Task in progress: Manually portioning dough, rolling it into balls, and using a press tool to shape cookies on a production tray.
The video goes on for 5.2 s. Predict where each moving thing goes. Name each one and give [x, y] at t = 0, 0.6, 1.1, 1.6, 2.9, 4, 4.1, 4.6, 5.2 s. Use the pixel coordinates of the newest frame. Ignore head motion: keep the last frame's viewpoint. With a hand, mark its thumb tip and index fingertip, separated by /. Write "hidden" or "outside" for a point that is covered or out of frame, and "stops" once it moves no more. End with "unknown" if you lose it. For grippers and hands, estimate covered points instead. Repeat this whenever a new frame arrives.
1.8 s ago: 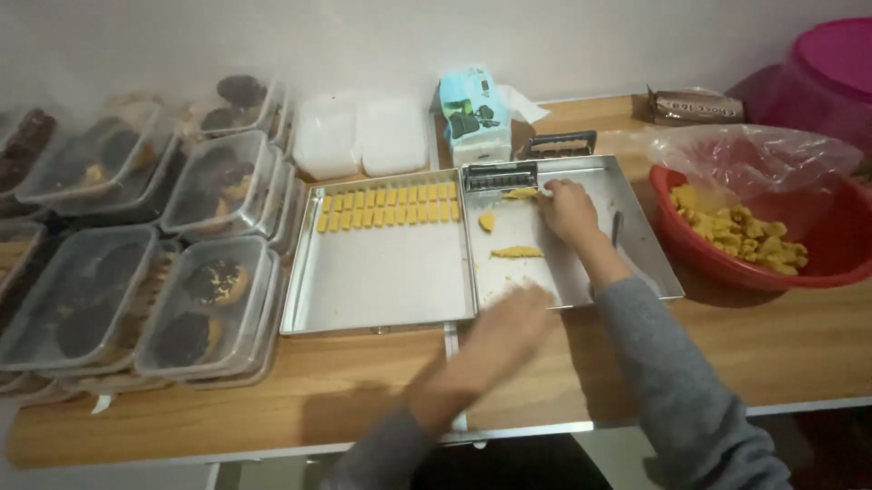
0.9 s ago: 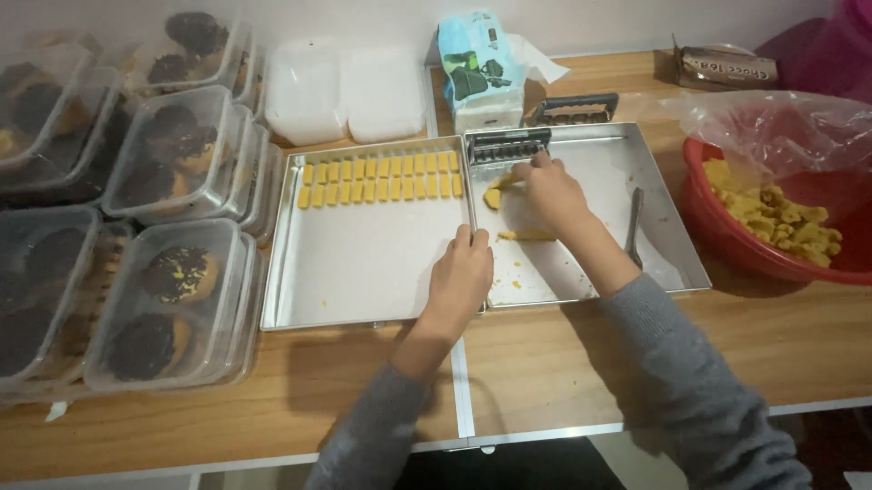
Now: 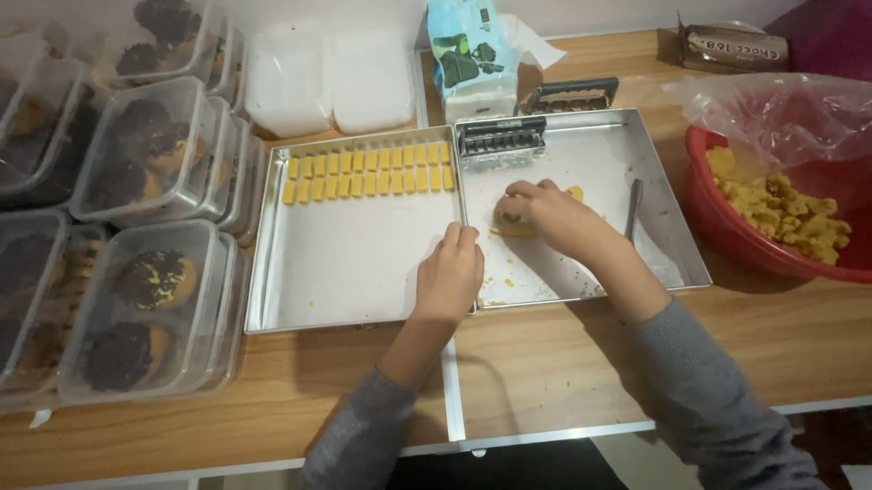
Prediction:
yellow dough lump: [510, 222] [505, 229] [559, 191] [563, 193] hidden [513, 209] [513, 206] [527, 207] [515, 226]
left hand: [471, 249]/[473, 238] [472, 250]/[475, 238] [472, 251]/[475, 239] [472, 251]/[476, 240] [470, 249]/[473, 239] [509, 221]/[511, 180] [505, 219]/[509, 175] [513, 218]/[522, 180] [509, 227]/[518, 173]
right hand: [534, 224]/[505, 215] [519, 232]/[499, 216] [584, 217]/[561, 178] [564, 218]/[553, 202] [515, 247]/[499, 227] [514, 202]/[499, 184] [515, 211]/[497, 191] [513, 216]/[504, 193] [517, 208]/[501, 209]

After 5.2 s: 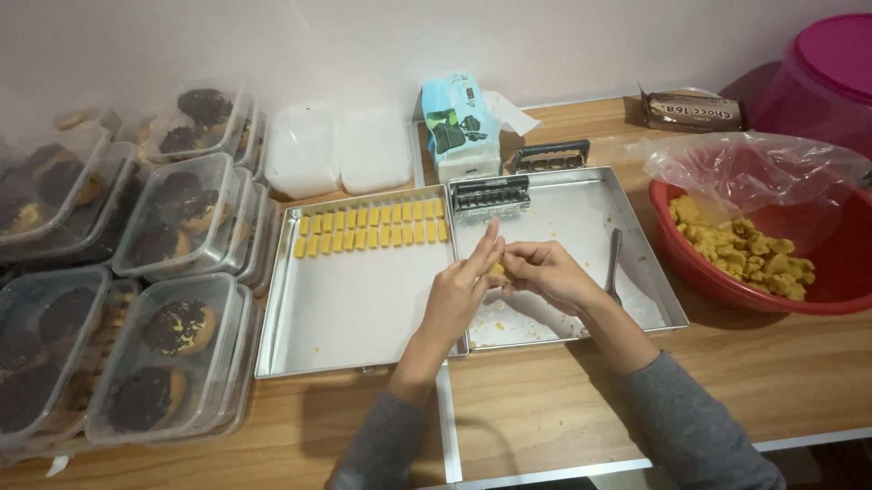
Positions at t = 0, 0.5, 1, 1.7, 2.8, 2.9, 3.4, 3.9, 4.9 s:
yellow dough lump: [497, 272] [496, 253] [488, 261] [492, 262] [486, 271] [493, 274] [479, 263] stops
left hand: [493, 274]/[496, 226] [489, 267]/[475, 239] [493, 261]/[480, 240] [485, 253]/[484, 235] [489, 257]/[485, 238] [488, 255]/[485, 234] [500, 273]/[476, 239] [510, 283]/[486, 237] [497, 264]/[487, 242]
right hand: [498, 257]/[485, 258] [512, 249]/[496, 225] [493, 281]/[482, 246] [494, 274]/[484, 244] [491, 273]/[481, 250] [493, 273]/[484, 249] [486, 292]/[480, 244] [496, 271]/[482, 255] [496, 270]/[485, 250]

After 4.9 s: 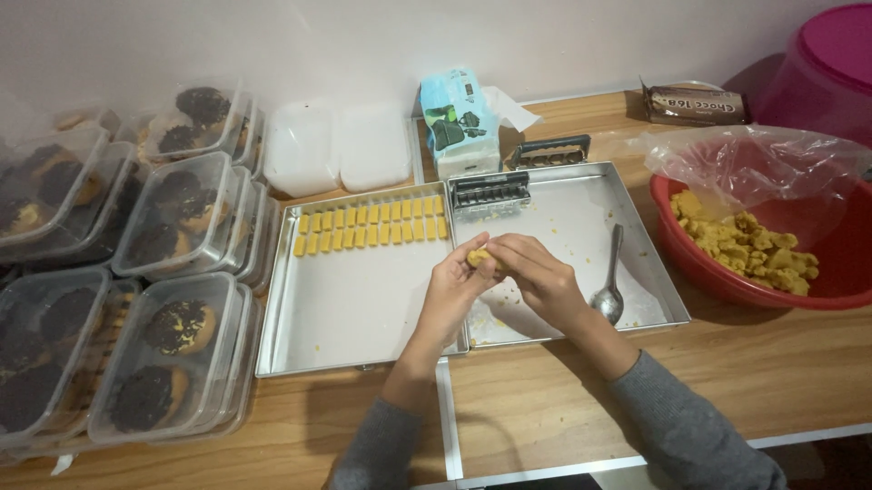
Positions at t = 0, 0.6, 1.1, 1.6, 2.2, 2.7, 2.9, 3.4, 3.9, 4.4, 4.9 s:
yellow dough lump: [478, 257] [489, 265] [488, 271] [493, 263] [507, 262] [500, 263] [498, 263] [501, 260] [509, 255] [502, 262] [500, 257]
left hand: [497, 259]/[487, 236] [480, 250]/[490, 238] [481, 253]/[488, 243] [505, 255]/[499, 239] [502, 245]/[510, 236] [499, 249]/[505, 240] [501, 251]/[506, 240] [503, 251]/[498, 232] [497, 246]/[506, 228] [506, 250]/[507, 231] [504, 259]/[492, 231]
right hand: [496, 265]/[484, 245] [494, 270]/[481, 247] [493, 268]/[478, 256] [491, 279]/[490, 241] [501, 271]/[497, 244] [500, 271]/[495, 247] [501, 268]/[495, 246] [503, 270]/[496, 240] [510, 265]/[507, 239] [509, 265]/[499, 247] [506, 271]/[505, 230]

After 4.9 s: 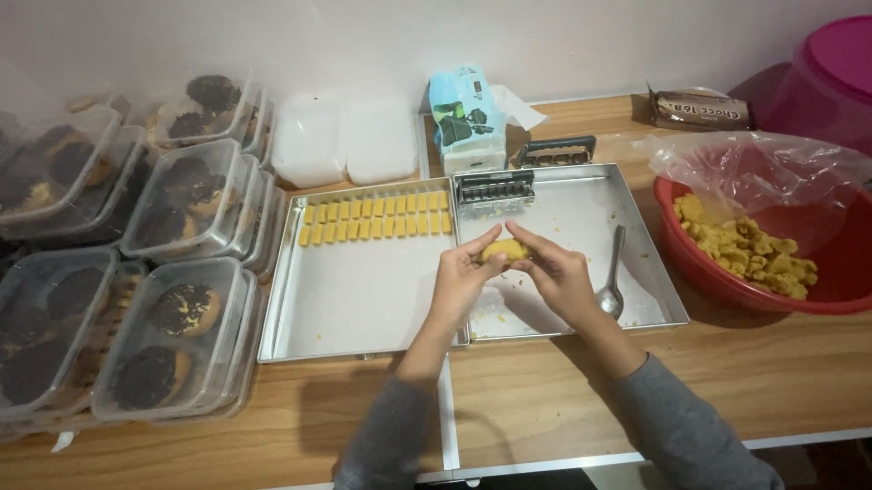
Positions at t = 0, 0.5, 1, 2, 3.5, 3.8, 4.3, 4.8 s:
left hand: [508, 254]/[497, 226] [497, 243]/[498, 226] [510, 258]/[498, 224] [503, 249]/[500, 224] [517, 266]/[501, 228] [525, 271]/[508, 226] [516, 263]/[502, 233] [511, 251]/[508, 243]
right hand: [510, 266]/[511, 225] [512, 263]/[506, 218] [508, 274]/[506, 226] [523, 256]/[521, 212] [508, 276]/[508, 225] [509, 272]/[503, 241] [508, 275]/[500, 245] [508, 277]/[501, 237]

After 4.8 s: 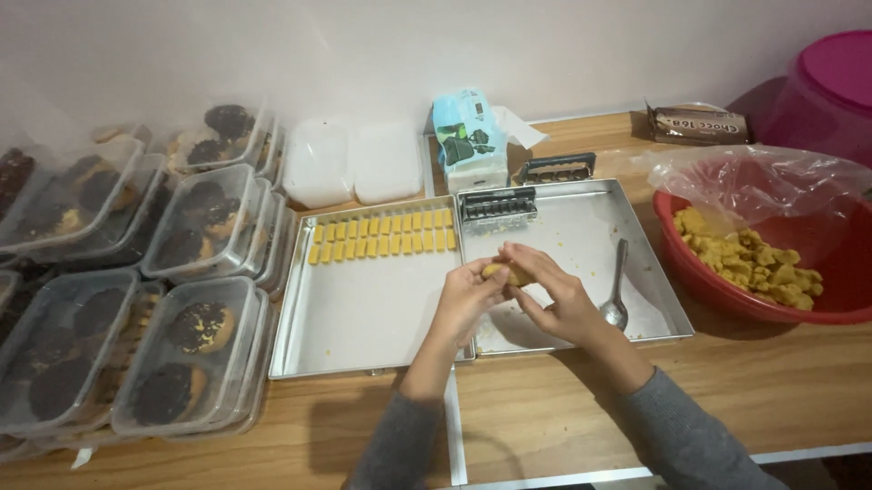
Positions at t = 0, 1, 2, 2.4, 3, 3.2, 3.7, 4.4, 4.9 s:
left hand: [512, 265]/[509, 257] [498, 259]/[505, 252] [504, 259]/[502, 238] [512, 265]/[506, 247] [505, 261]/[506, 243] [511, 268]/[504, 245] [513, 264]/[518, 249] [523, 270]/[515, 248] [504, 263]/[508, 247]
right hand: [509, 290]/[501, 251] [515, 282]/[503, 258] [517, 277]/[515, 230] [520, 278]/[521, 249] [520, 277]/[514, 248] [519, 278]/[516, 251] [519, 281]/[514, 245] [518, 292]/[515, 251] [528, 277]/[523, 245]

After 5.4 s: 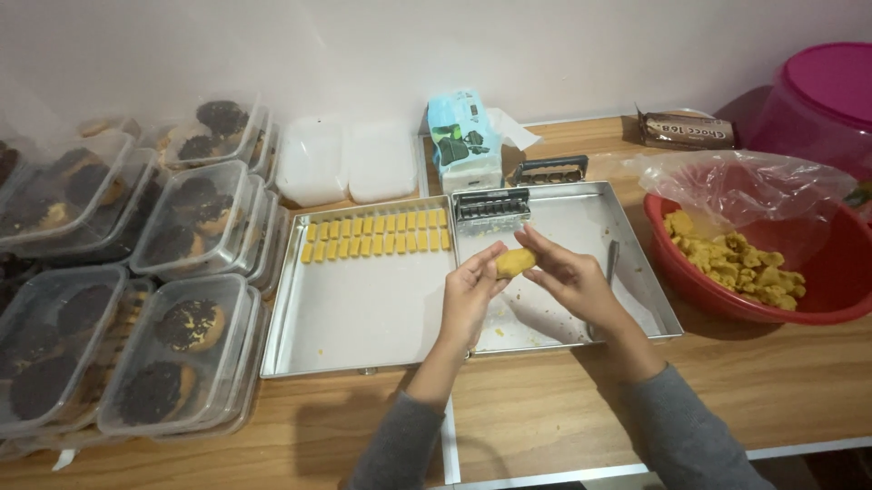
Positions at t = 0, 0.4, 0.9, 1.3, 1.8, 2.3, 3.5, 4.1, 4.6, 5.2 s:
metal spoon: [609, 274] [609, 274] [609, 274] [609, 274] [609, 274] [609, 274] [549, 233] [499, 235] [486, 228] [492, 236]
left hand: [496, 260]/[498, 242] [491, 261]/[489, 242] [535, 336]/[517, 328] [544, 375]/[518, 342] [527, 342]/[518, 354] [540, 355]/[527, 349] [485, 302]/[478, 303] [485, 298]/[479, 302] [485, 295]/[476, 304] [492, 297]/[481, 292]
right hand: [520, 276]/[520, 220] [528, 274]/[520, 243] [529, 262]/[519, 242] [613, 294]/[588, 284] [531, 272]/[518, 249] [523, 251]/[510, 229] [576, 262]/[570, 260] [531, 259]/[517, 247] [535, 253]/[518, 242] [531, 264]/[514, 249]

